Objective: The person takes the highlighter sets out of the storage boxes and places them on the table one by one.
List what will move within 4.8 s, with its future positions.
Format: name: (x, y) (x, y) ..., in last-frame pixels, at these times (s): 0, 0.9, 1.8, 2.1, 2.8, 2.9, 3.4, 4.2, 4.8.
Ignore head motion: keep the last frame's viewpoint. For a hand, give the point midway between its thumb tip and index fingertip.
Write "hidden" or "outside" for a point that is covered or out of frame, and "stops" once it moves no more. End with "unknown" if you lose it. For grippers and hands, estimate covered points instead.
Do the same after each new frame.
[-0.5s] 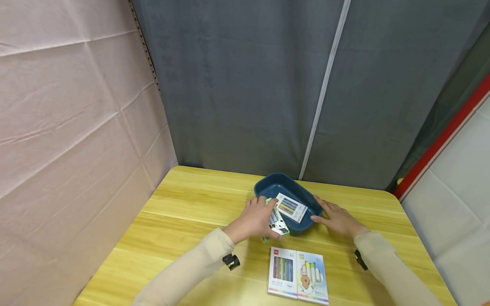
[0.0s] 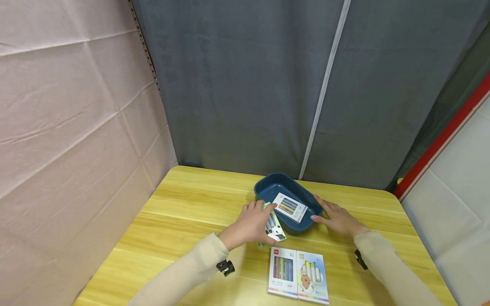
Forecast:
green panda highlighter set: (267, 224) (262, 232) (256, 240) (254, 243) (253, 251) (252, 252) (251, 256) (251, 260) (252, 265)
left hand: (278, 225) (272, 234) (266, 243) (264, 245) (262, 255) (262, 256) (261, 261) (260, 267) (262, 271)

